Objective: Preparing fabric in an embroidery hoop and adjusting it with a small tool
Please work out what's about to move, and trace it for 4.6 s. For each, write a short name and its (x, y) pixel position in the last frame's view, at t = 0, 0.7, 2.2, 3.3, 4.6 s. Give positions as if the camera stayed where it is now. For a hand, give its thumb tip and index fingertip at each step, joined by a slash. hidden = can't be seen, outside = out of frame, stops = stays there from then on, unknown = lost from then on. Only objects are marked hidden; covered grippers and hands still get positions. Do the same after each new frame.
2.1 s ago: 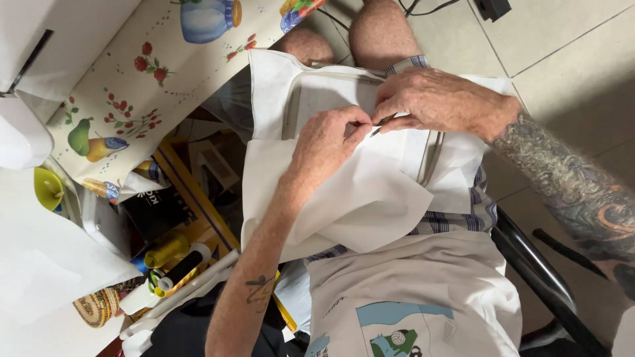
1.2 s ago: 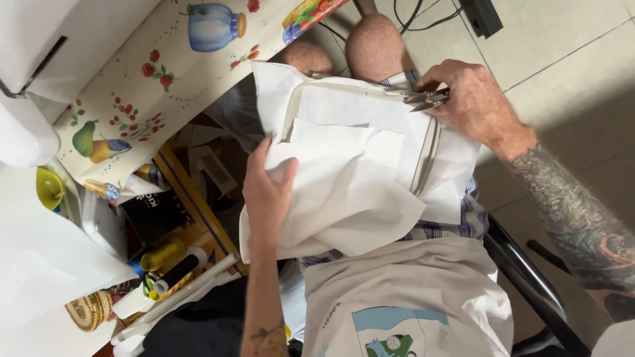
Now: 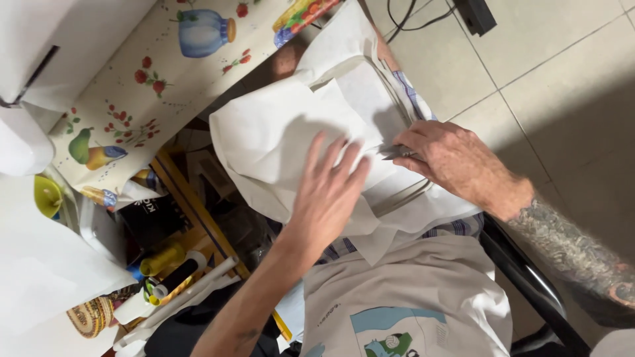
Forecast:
loose white fabric piece: (290, 149) (285, 149) (281, 150) (280, 152) (276, 152)
metal thread snips: (399, 153) (394, 144) (381, 141) (378, 140) (371, 140)
left hand: (357, 184)/(363, 163) (358, 145)/(359, 138) (354, 148)/(360, 142) (350, 151)/(354, 145) (351, 151)/(354, 145)
right hand: (394, 163)/(397, 146) (387, 160)/(392, 145) (376, 154)/(363, 140) (370, 155)/(356, 148) (366, 160)/(348, 156)

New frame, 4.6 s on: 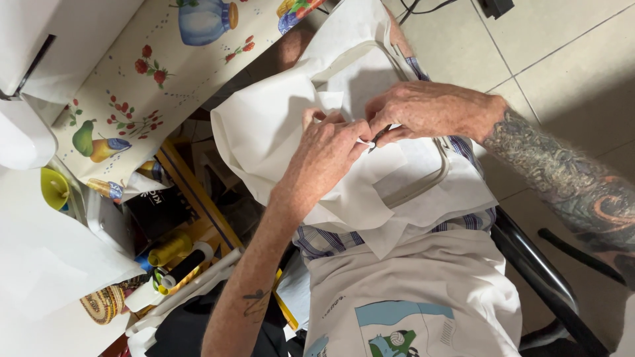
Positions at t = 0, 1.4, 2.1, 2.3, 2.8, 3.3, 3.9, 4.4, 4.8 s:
embroidery hoop with white backing: (369, 123) (367, 131) (387, 134) stops
loose white fabric piece: (284, 147) (294, 155) (290, 147) (285, 141) (276, 137) (271, 148) stops
metal thread snips: (383, 134) (408, 64) (470, 117) (451, 124) (383, 143) (376, 140) (374, 139) (371, 137) (367, 138)
left hand: (362, 146)/(365, 139) (336, 179)/(290, 151) (245, 121)/(219, 93) (368, 177)/(370, 136) (335, 164)/(357, 141) (342, 159)/(343, 145) stops
right hand: (377, 155)/(359, 151) (386, 70)/(403, 57) (440, 123)/(466, 102) (430, 142)/(435, 120) (375, 155)/(370, 137) (370, 152)/(362, 136) (368, 151)/(356, 140) (368, 154)/(352, 142) (363, 154)/(351, 146)

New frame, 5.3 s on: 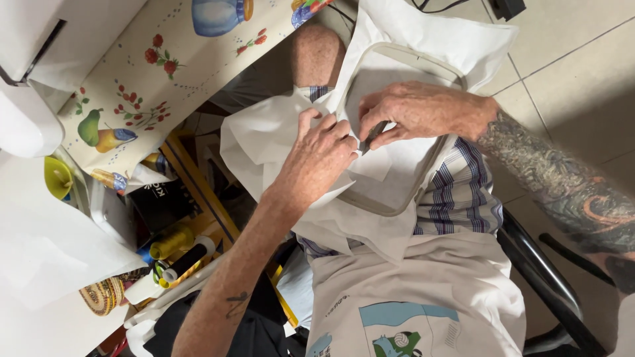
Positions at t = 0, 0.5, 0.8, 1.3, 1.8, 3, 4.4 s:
embroidery hoop with white backing: (393, 130) (393, 130) (397, 129) (390, 145) stops
loose white fabric piece: (274, 147) (272, 149) (271, 159) (261, 139) (272, 125) (281, 115) (279, 115)
metal thread snips: (374, 136) (371, 136) (434, 52) (479, 139) (381, 140) (365, 133) (354, 135)
left hand: (353, 156)/(348, 149) (352, 157)/(348, 151) (340, 187)/(335, 143) (320, 122)/(340, 110) (334, 139)/(333, 142) (336, 142)/(341, 136) (333, 147)/(331, 149)
right hand: (369, 153)/(356, 144) (371, 155)/(359, 146) (421, 65)/(436, 44) (466, 143)/(500, 141) (370, 150)/(371, 133) (354, 148)/(353, 135) (355, 155)/(342, 141)

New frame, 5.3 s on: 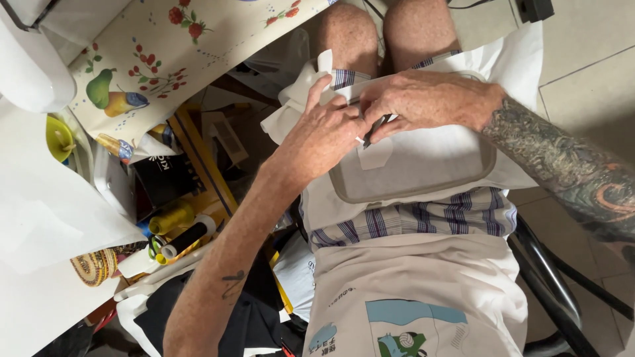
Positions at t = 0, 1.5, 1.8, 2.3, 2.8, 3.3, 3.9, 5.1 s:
embroidery hoop with white backing: (410, 139) (430, 133) (432, 149) stops
loose white fabric piece: (300, 95) (342, 90) (329, 93) (318, 88) (318, 91) (318, 90) stops
metal thread snips: (375, 127) (493, 91) (502, 118) (436, 116) (427, 110) (420, 115) (420, 112) (412, 116)
left hand: (353, 140)/(356, 130) (368, 83)/(373, 73) (388, 100)/(383, 108) (381, 118)/(400, 108) (396, 119)/(397, 103) (396, 113)/(400, 102) (393, 115)/(398, 106) (389, 115)/(395, 107)
right hand: (369, 150)/(356, 141) (477, 96)/(499, 92) (480, 135)/(499, 118) (436, 132)/(425, 103) (430, 123)/(416, 104) (415, 121)/(414, 115) (421, 121)/(407, 110) (411, 123)/(400, 117)

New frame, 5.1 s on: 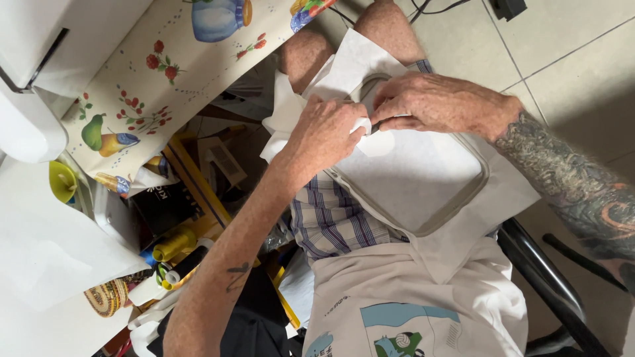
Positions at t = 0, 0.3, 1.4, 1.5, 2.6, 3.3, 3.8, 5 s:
embroidery hoop with white backing: (407, 157) (408, 156) (406, 154) (405, 154) (389, 135) stops
loose white fabric piece: (286, 115) (285, 115) (279, 118) (278, 118) (291, 105) (295, 100) stops
metal thread snips: (378, 127) (377, 126) (420, 93) (426, 87) (423, 97) (407, 91) (401, 91) (400, 92)
left hand: (359, 128)/(365, 119) (360, 127)/(366, 118) (341, 136)/(344, 135) (345, 134)/(344, 131) (383, 97)/(377, 91) (387, 90)/(379, 87) stops
right hand: (378, 134)/(368, 129) (376, 135)/(366, 130) (398, 98)/(427, 72) (414, 86)/(427, 82) (424, 109)/(420, 72) (404, 102)/(398, 85) (401, 101)/(388, 87) (401, 105)/(385, 91)

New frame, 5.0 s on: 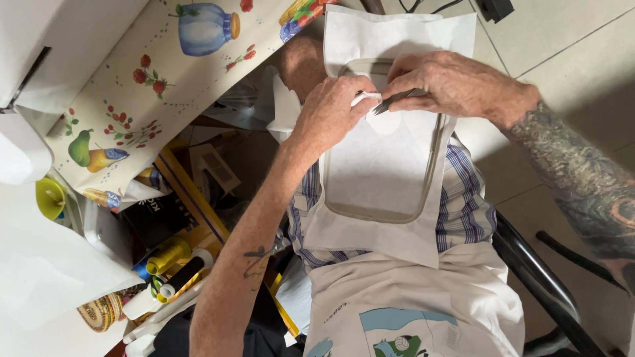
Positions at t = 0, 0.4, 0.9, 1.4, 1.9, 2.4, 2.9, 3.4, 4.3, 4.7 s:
loose white fabric piece: (286, 109) (285, 111) (282, 113) (283, 112) (281, 113) (282, 113) (281, 114) (283, 113) (283, 113) (272, 110)
metal thread snips: (393, 101) (396, 98) (385, 103) (389, 98) (387, 96) (382, 95) (380, 99) (382, 99) (384, 98) (415, 65)
left hand: (378, 98)/(374, 97) (378, 98)/(375, 99) (378, 99)/(373, 99) (373, 102)/(372, 98) (370, 102)/(368, 98) (369, 104)/(365, 102) (369, 108)/(367, 102) (372, 107)/(369, 99) (372, 106)/(370, 100) (349, 99)/(347, 96)
right hand: (394, 114)/(378, 100) (395, 112)/(378, 99) (392, 112)/(376, 103) (387, 115)/(370, 109) (389, 114)/(369, 104) (383, 121)/(364, 104) (376, 121)/(371, 110) (380, 123)/(369, 108) (376, 126)/(371, 114) (379, 104)/(366, 70)

